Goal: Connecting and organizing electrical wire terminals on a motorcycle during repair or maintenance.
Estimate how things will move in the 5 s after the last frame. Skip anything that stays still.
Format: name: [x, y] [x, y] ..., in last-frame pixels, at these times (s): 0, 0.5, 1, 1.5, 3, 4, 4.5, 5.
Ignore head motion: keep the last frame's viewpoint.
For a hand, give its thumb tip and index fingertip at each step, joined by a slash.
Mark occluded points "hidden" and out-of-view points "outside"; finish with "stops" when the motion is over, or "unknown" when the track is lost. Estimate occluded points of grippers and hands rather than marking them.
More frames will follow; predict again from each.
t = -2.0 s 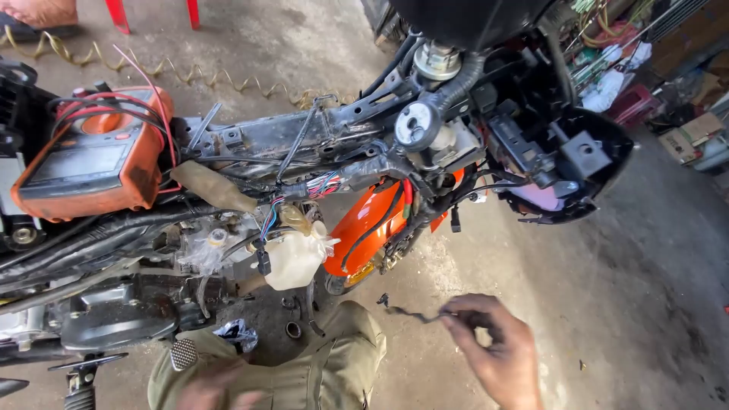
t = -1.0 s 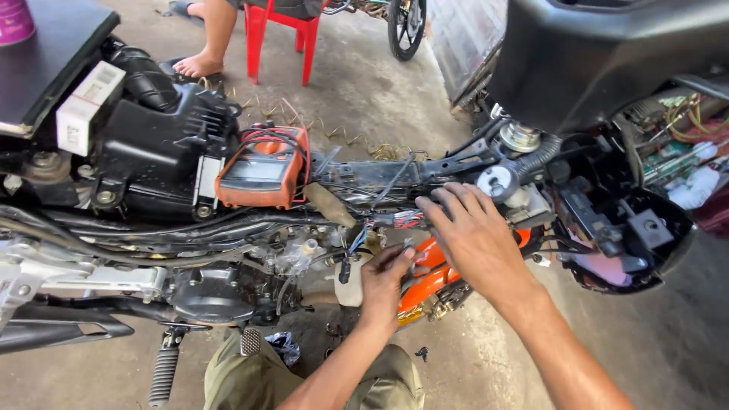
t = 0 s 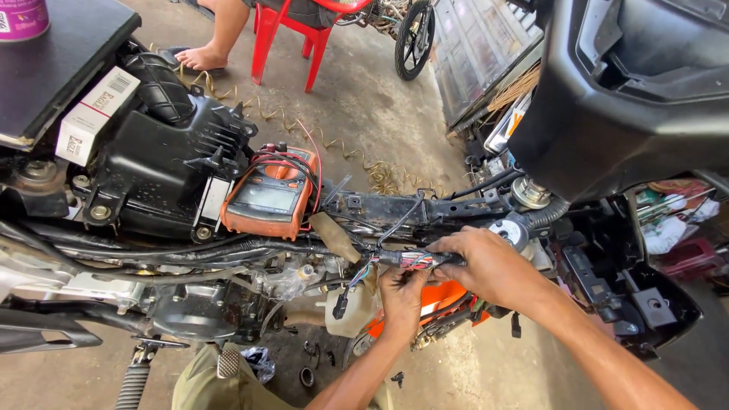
strip of black electrical tape: [417, 273] [425, 277] [431, 297] [437, 241] [411, 275] [410, 277] [408, 276] [403, 286]
left hand: [431, 265]/[435, 264] [428, 296]/[427, 288] [441, 337]/[442, 339] [452, 193]/[446, 203] [412, 265]/[416, 263] [416, 264]/[412, 273] [417, 265]/[411, 273] [412, 311]/[413, 309]
right hand: [438, 273]/[431, 249] [444, 268]/[433, 246] [459, 264]/[433, 244] [451, 266]/[445, 251] [438, 272]/[433, 259] [436, 275]/[435, 265] stops

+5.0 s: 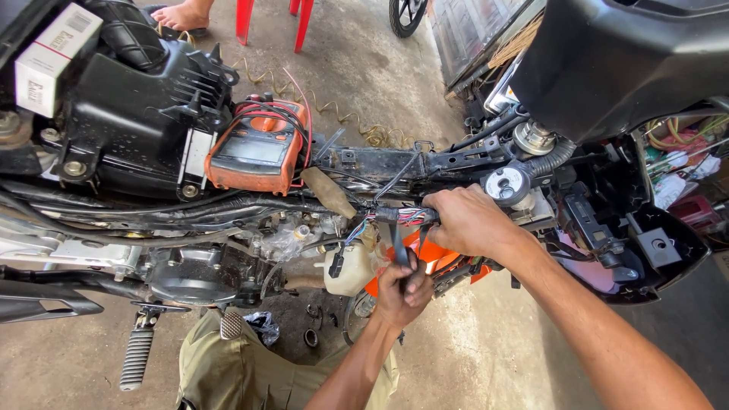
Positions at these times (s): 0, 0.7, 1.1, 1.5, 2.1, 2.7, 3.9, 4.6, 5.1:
strip of black electrical tape: [400, 246] [421, 231] [426, 238] [433, 246] [422, 180] [421, 220] [421, 234] [437, 209] [424, 181]
left hand: [410, 270]/[411, 268] [435, 237]/[422, 227] [436, 258]/[442, 265] [446, 278]/[446, 298] [437, 157]/[437, 163] [401, 278]/[401, 262] [435, 248]/[432, 240] [446, 207]/[435, 234] [431, 161]/[422, 172]
right hand: [431, 237]/[429, 221] [442, 236]/[437, 223] [450, 228]/[434, 205] [454, 220]/[441, 208] [434, 220]/[431, 205] [436, 232]/[421, 199] [446, 234]/[433, 202] [443, 222]/[434, 207] [433, 219]/[424, 205]

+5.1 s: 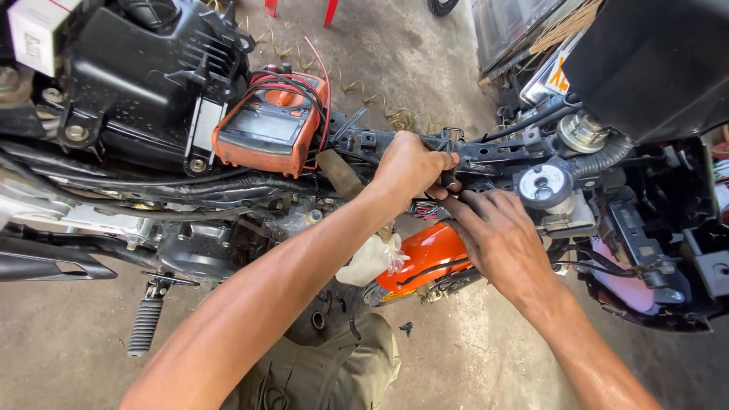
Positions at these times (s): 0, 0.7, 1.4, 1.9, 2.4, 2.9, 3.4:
strip of black electrical tape: [445, 180] [424, 236] [436, 241] [452, 209] [435, 191] [428, 205] [425, 208]
left hand: [456, 159]/[445, 170] [427, 251]/[424, 224] [443, 260]/[447, 264] [453, 199]/[446, 220] [452, 173]/[440, 197] [426, 225]/[433, 193] [431, 218]/[417, 207]
right hand: [452, 224]/[443, 208] [456, 234]/[447, 219] [449, 222]/[442, 209] [464, 229]/[456, 212] [441, 220]/[441, 210] [441, 234]/[443, 212] [447, 236]/[440, 199]

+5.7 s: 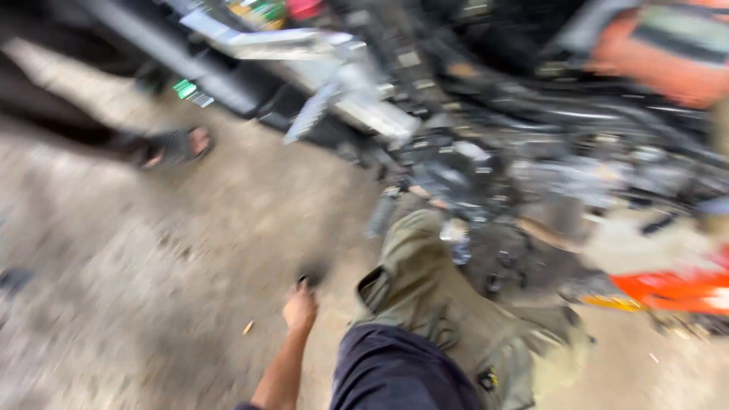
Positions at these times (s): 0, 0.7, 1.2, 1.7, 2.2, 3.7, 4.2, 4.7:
roll of black electrical tape: [304, 281] [464, 283] [621, 330] [619, 346] [612, 339] hidden hidden [302, 288]
left hand: [317, 302]/[305, 282] [484, 295]/[484, 282] [615, 348]/[632, 345] [625, 364]/[620, 297] [608, 357]/[627, 318] unknown
right hand: [699, 177]/[702, 174] outside [616, 351]/[628, 323] [605, 369]/[625, 360] [640, 360]/[630, 352] outside unknown

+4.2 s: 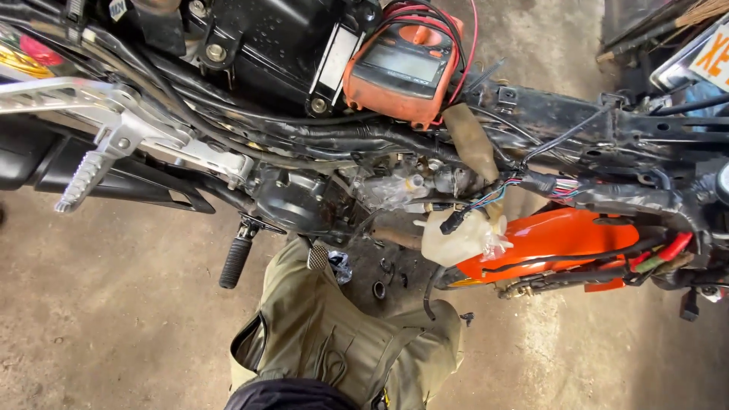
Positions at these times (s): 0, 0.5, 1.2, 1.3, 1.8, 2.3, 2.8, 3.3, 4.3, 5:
strip of black electrical tape: hidden hidden [582, 322] [570, 313] [541, 203] [535, 211] [533, 208] [541, 203] [578, 219] [567, 139]

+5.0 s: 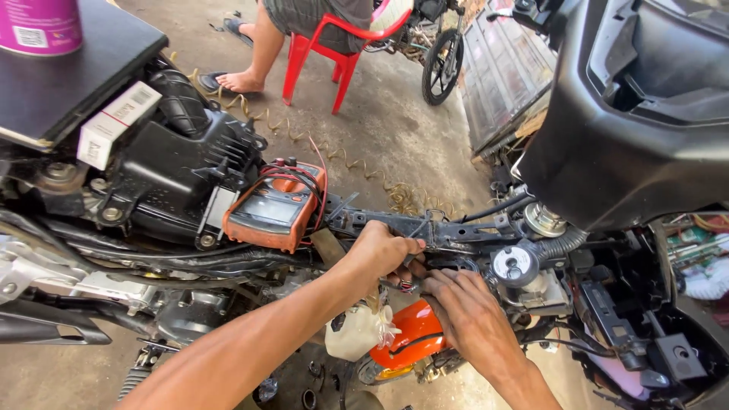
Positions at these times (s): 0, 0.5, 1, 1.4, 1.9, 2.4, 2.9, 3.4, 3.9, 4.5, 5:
strip of black electrical tape: [409, 262] [402, 251] [381, 284] [397, 308] [411, 309] [417, 321] [418, 329] [410, 266] [408, 262] [387, 322] [411, 314]
left hand: [424, 242]/[422, 256] [430, 227]/[408, 242] [362, 319]/[372, 335] [399, 328]/[387, 318] [423, 322]/[413, 307] [422, 349]/[427, 345] [424, 367]/[425, 387] [433, 239]/[430, 253] [428, 223]/[429, 252] [380, 348]/[384, 344] [423, 331]/[413, 307]
right hand: [427, 304]/[425, 283] [425, 301]/[416, 277] [432, 312]/[412, 273] [426, 321]/[419, 293] [428, 323]/[433, 310] [440, 318]/[425, 279] [427, 312]/[421, 278] [425, 302]/[430, 292] [420, 299]/[415, 288] [421, 309]/[413, 275] [430, 315]/[427, 310]

